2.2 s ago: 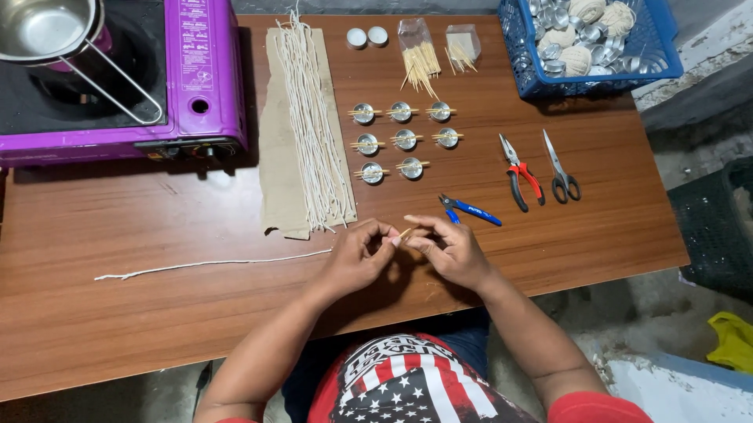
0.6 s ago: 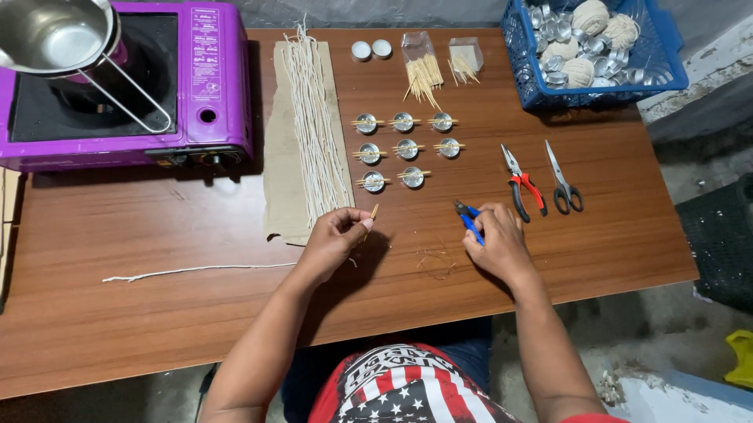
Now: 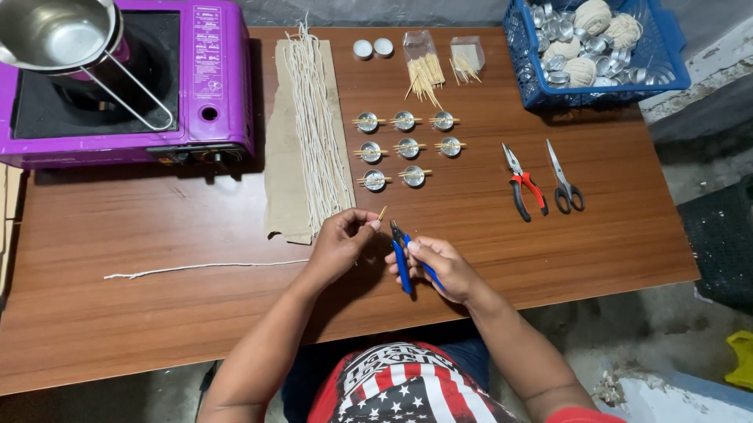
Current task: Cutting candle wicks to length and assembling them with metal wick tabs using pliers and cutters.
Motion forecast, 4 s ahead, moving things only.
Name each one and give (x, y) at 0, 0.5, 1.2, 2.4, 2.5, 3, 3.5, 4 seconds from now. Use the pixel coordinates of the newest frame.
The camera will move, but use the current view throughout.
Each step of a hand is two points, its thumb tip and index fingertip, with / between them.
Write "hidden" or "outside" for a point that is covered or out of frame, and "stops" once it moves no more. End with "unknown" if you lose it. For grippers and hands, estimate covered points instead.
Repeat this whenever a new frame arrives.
wooden toothpick wick holder: (380, 217) (381, 218) (381, 217) (381, 219) (385, 221) (392, 243) stops
blue-handled flush cutters: (406, 254) (399, 252) (407, 253) (444, 218) (445, 218) (453, 216) stops
left hand: (376, 223)/(378, 217) (382, 227)/(382, 221) (379, 227)/(381, 220) (378, 226)/(381, 221) (381, 230)/(384, 225) (384, 250)/(389, 253) (383, 247)/(388, 250) (395, 251)/(396, 249)
right hand: (410, 242)/(412, 264) (399, 244)/(403, 263) (399, 244)/(407, 265) (436, 231)/(449, 204) (436, 231)/(450, 205) (398, 242)/(398, 244) (392, 245)/(393, 245) (400, 243)/(404, 245)

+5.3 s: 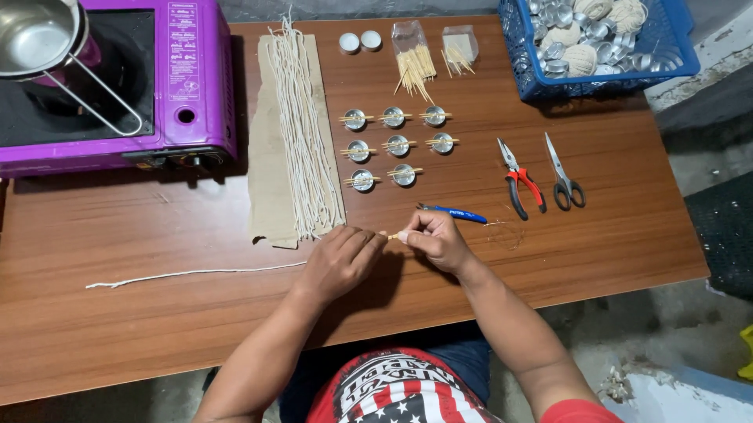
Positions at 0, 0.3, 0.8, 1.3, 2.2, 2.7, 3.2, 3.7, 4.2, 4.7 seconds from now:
wooden toothpick wick holder: (393, 236) (378, 220) (369, 209) (365, 211) (368, 216) (365, 217) (366, 221) (363, 213) (354, 203) (359, 206)
red and black needle-nose pliers: (518, 174) (518, 174) (516, 172) (543, 163) (405, 239) (403, 242) (406, 243) (402, 235) (400, 215) (402, 214)
left hand: (382, 241)/(381, 238) (366, 227)/(367, 222) (365, 219)/(364, 208) (361, 219)/(361, 206) (360, 222)/(362, 214) (357, 221)/(359, 214) (361, 226)/(363, 219) (358, 219)/(358, 211) stops
right hand: (404, 238)/(404, 238) (442, 212)/(438, 213) (502, 186)/(520, 188) (527, 176)/(525, 187) (399, 271)/(413, 260) (397, 268)/(413, 265) (402, 264)/(413, 263) (399, 255)/(412, 252) (399, 223)/(411, 231) (399, 221)/(414, 229)

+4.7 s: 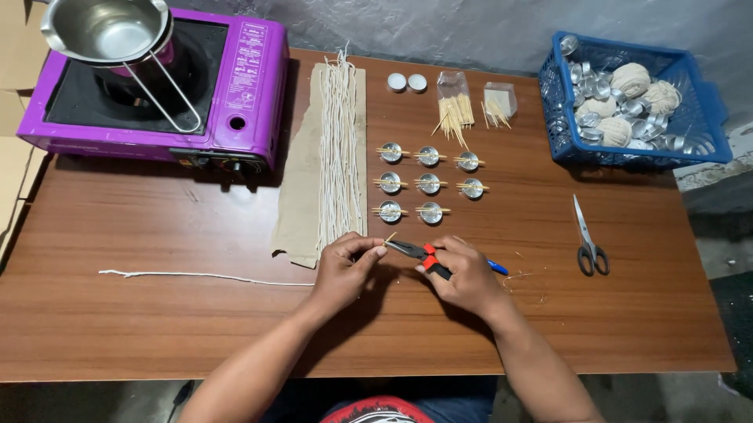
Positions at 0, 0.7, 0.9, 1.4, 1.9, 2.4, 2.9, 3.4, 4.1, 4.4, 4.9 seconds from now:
wooden toothpick wick holder: (387, 241) (388, 241) (387, 242) (388, 246) (389, 245) (390, 248) (393, 278) (390, 281) (397, 286) (399, 283) (394, 279)
red and black needle-nose pliers: (428, 256) (426, 259) (429, 257) (429, 260) (430, 257) (429, 257) (434, 289) (432, 293) (435, 296) (433, 293) (431, 290)
left hand: (386, 250)/(385, 241) (387, 252)/(387, 242) (387, 251)/(387, 242) (384, 252)/(384, 244) (383, 250)/(383, 242) (386, 254)/(386, 246) (389, 285)/(389, 278) (388, 289)/(387, 282) (395, 296)/(391, 290) (395, 293)/(392, 287) (391, 287)/(389, 281)
right hand: (423, 262)/(438, 273) (426, 264)/(441, 277) (426, 263)/(440, 277) (430, 264)/(445, 278) (430, 261)/(441, 273) (429, 263)/(439, 274) (431, 299)/(446, 311) (432, 302)/(449, 313) (442, 305)/(452, 312) (441, 303)/(451, 313) (438, 296)/(448, 308)

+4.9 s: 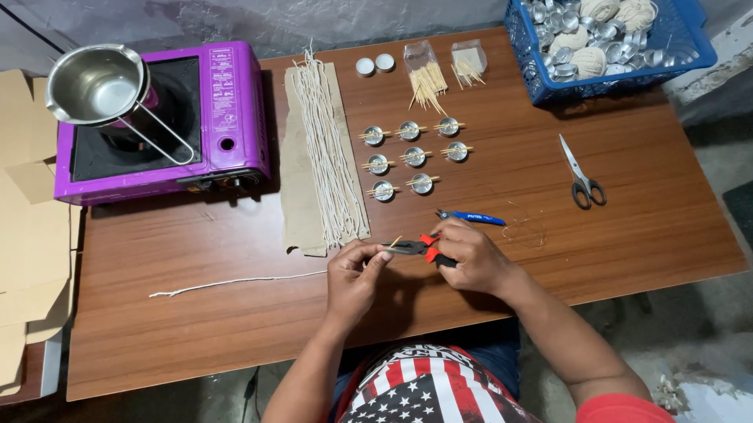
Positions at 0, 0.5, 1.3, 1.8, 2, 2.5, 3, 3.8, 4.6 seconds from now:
wooden toothpick wick holder: (392, 244) (392, 247) (392, 251) (409, 274) (411, 281) (409, 278) (408, 278) (392, 252) (392, 256)
red and black needle-nose pliers: (429, 248) (429, 250) (427, 253) (435, 263) stops
left hand: (390, 252)/(388, 247) (390, 253)/(387, 248) (387, 259)/(385, 252) (405, 281)/(406, 274) (406, 290)/(407, 283) (405, 288)/(407, 281) (404, 290)/(405, 283) (390, 265)/(388, 257) (386, 267)/(386, 268)
right hand: (437, 252)/(447, 260) (435, 256)/(446, 263) (431, 259)/(440, 265) (436, 268)/(448, 273) (437, 270)/(450, 277) (440, 271)/(453, 281) (439, 268)/(452, 279) (427, 282)/(451, 288) (442, 279)/(451, 287)

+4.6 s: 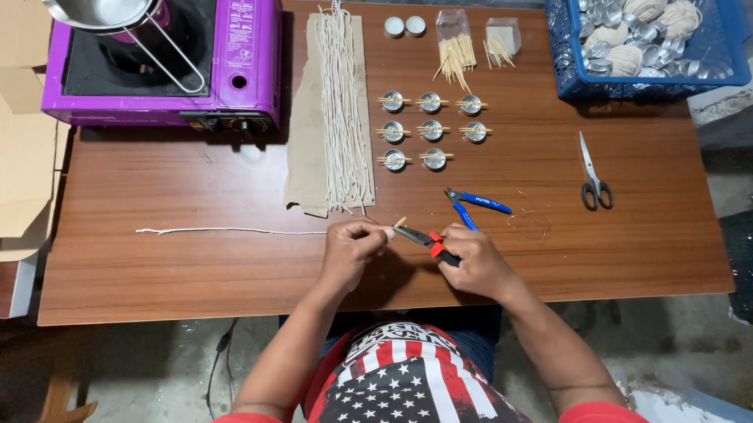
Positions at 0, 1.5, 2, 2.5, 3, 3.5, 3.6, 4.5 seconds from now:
wooden toothpick wick holder: (397, 226) (401, 223) (400, 216) (393, 207) (393, 208) (402, 226) stops
red and black needle-nose pliers: (435, 244) (434, 239) (432, 235) (428, 224) (428, 225) (434, 230) stops
left hand: (389, 236)/(389, 237) (391, 235)/(391, 229) (390, 228)/(390, 222) (387, 219)/(386, 212) (385, 222)/(385, 215) (390, 240)/(391, 237) stops
right hand: (442, 257)/(450, 266) (437, 250)/(451, 262) (434, 246)/(448, 255) (435, 237)/(448, 246) (427, 238)/(445, 245) (434, 239)/(451, 248) stops

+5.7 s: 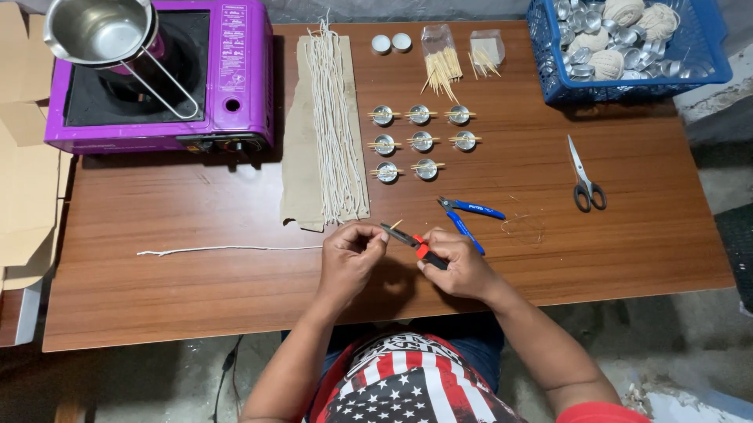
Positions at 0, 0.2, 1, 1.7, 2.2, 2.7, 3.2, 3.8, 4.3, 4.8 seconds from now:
wooden toothpick wick holder: (392, 228) (391, 228) (392, 226) (389, 225) (389, 225) (389, 226) (390, 224) (386, 216) (381, 209) (389, 211)
red and black needle-nose pliers: (421, 247) (421, 246) (424, 243) (421, 244) (422, 244) (425, 242) (424, 243) (513, 182) (529, 167) (531, 170)
left hand: (386, 236)/(386, 235) (385, 237)/(385, 234) (385, 235)/(384, 233) (383, 234)/(383, 232) (383, 233)/(383, 230) (383, 235)/(383, 232) (385, 232)/(385, 230) (382, 224)/(380, 217) (369, 216)/(373, 207) (373, 220)/(370, 206)
right hand: (420, 263)/(434, 270) (419, 263)/(433, 269) (423, 259)/(438, 269) (422, 261)/(439, 269) (422, 260)/(439, 268) (423, 258)/(440, 267) (422, 259)/(440, 268) (514, 198)/(527, 213) (524, 183)/(536, 183) (481, 189)/(476, 185)

